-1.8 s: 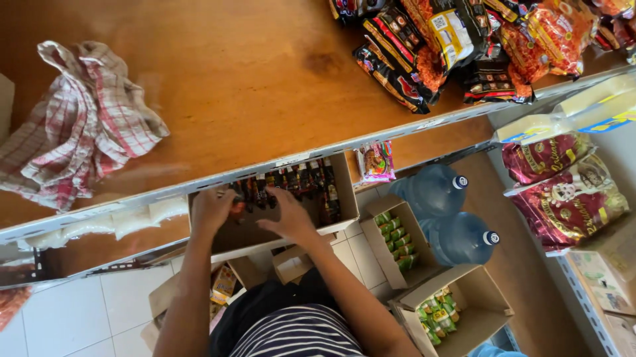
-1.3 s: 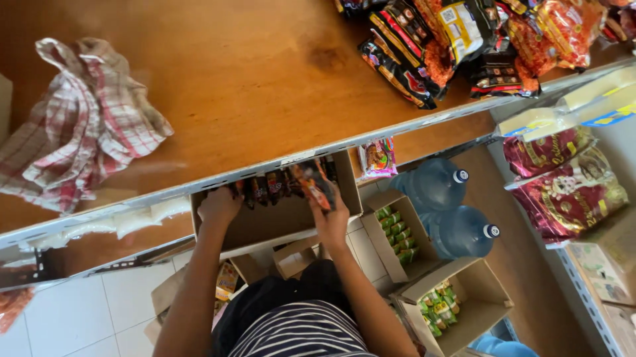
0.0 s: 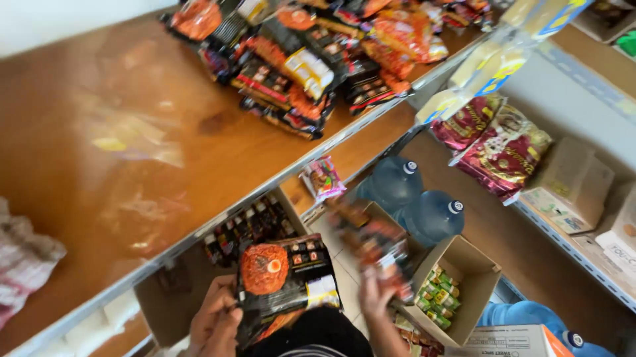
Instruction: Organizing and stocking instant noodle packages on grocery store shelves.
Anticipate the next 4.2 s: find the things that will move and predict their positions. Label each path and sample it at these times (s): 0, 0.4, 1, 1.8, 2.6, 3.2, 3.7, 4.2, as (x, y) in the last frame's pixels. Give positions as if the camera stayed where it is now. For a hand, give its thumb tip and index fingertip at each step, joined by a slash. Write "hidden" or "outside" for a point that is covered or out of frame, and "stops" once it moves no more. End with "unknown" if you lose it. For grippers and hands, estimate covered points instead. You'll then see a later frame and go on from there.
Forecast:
black and orange noodle packet: (373, 245) (526, 73) outside outside stops
black and orange noodle packet: (286, 281) (282, 247) (390, 98) outside outside (342, 3) stops
left hand: (238, 311)/(236, 312) (201, 278)/(203, 262) (330, 121)/(332, 117) (405, 8)/(411, 5) (316, 88)/(309, 63) (296, 181)/(297, 161) (223, 255)/(219, 251) (226, 242)/(219, 241)
right hand: (368, 269)/(385, 246) (505, 99)/(524, 76) outside (479, 52)/outside (361, 30)/outside (408, 48)/(402, 17) (277, 227)/(266, 220) (265, 230)/(262, 225)

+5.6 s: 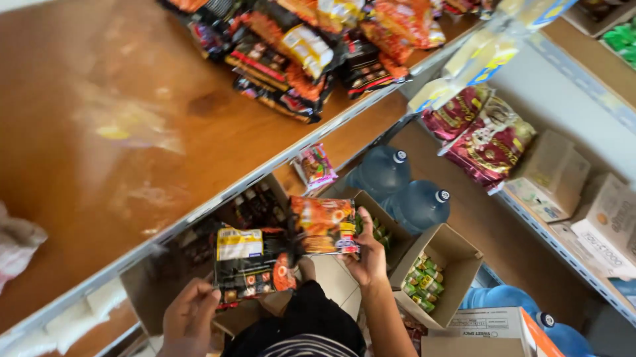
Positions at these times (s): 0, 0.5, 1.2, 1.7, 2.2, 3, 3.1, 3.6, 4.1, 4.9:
black and orange noodle packet: (324, 226) (436, 70) outside outside outside outside outside outside outside hidden
black and orange noodle packet: (253, 263) (268, 238) (297, 136) (413, 75) outside outside outside outside outside hidden
left hand: (217, 294)/(215, 299) (218, 270)/(218, 270) (240, 171)/(237, 166) (327, 113)/(324, 114) (396, 14)/outside (393, 27)/outside (398, 27)/outside (384, 86)/(387, 52) (329, 195)/(328, 170) (273, 241)/(272, 223)
right hand: (358, 238)/(359, 208) (465, 97)/(474, 70) outside (469, 88)/(460, 40) outside outside outside outside outside (441, 132)/(429, 142)

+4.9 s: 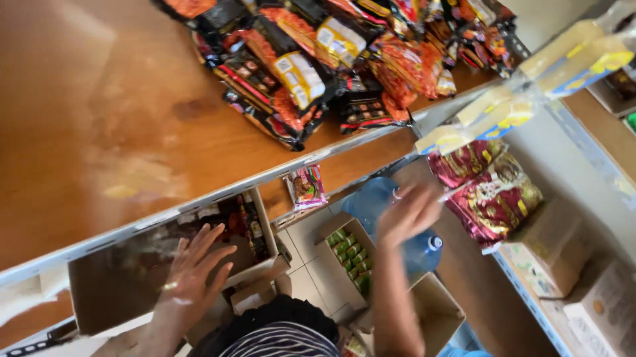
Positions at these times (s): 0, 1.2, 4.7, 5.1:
black and orange noodle packet: hidden hidden (479, 52) (565, 32)
left hand: (228, 267)/(230, 248) (182, 243)/(177, 244) unknown
right hand: (426, 189)/(413, 197) (215, 251)/(216, 246) (487, 57)/(492, 57) (542, 168)/(511, 123)

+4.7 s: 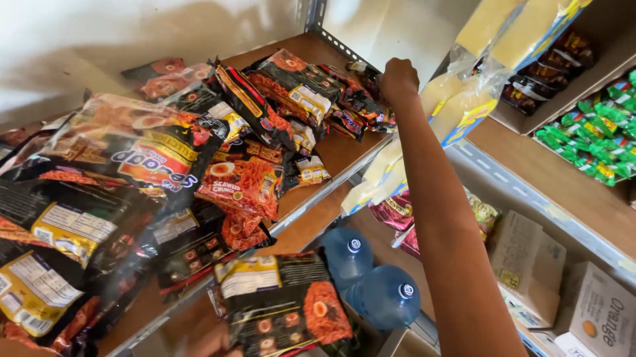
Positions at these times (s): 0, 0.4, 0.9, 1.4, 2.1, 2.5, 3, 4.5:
black and orange noodle packet: (370, 77) (400, 86) (400, 86) hidden hidden hidden hidden hidden
black and orange noodle packet: hidden (325, 281) (371, 154) (367, 56) (370, 61) stops
right hand: (384, 78)/(389, 76) (427, 272)/(381, 206) (417, 191)/(431, 172) (387, 81)/(397, 70) (371, 217)/(363, 212) outside outside/(175, 356) outside

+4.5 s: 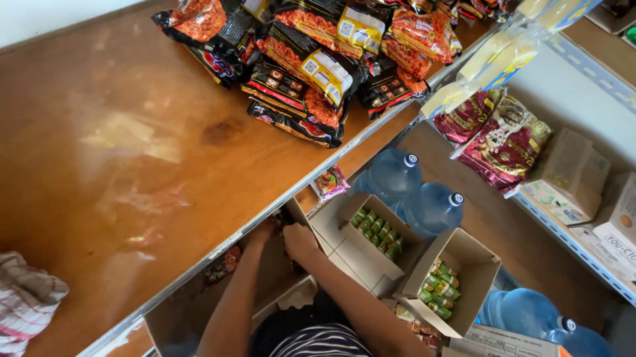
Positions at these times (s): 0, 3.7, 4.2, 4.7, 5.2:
black and orange noodle packet: hidden (612, 12) outside outside outside
right hand: (290, 239)/(290, 238) (593, 51)/(613, 37) outside outside outside

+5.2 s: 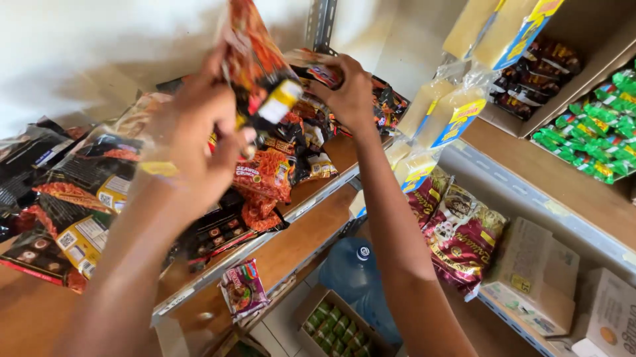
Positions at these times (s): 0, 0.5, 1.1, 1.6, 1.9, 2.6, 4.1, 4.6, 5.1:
black and orange noodle packet: (313, 71) (292, 74) (292, 74) (292, 74) (292, 74) (292, 74) (292, 74) (292, 74) hidden
black and orange noodle packet: (256, 64) (242, 54) (238, 79) stops
black and orange noodle packet: hidden hidden hidden hidden hidden hidden outside (330, 85) (298, 63)
left hand: (243, 133)/(211, 132) (232, 93)/(250, 72) (244, 123)/(252, 102) outside outside outside unknown
right hand: (312, 87)/(325, 64) (303, 98)/(325, 48) (306, 125)/(328, 67) outside outside outside outside (357, 127)/(362, 93) (328, 100)/(316, 63)

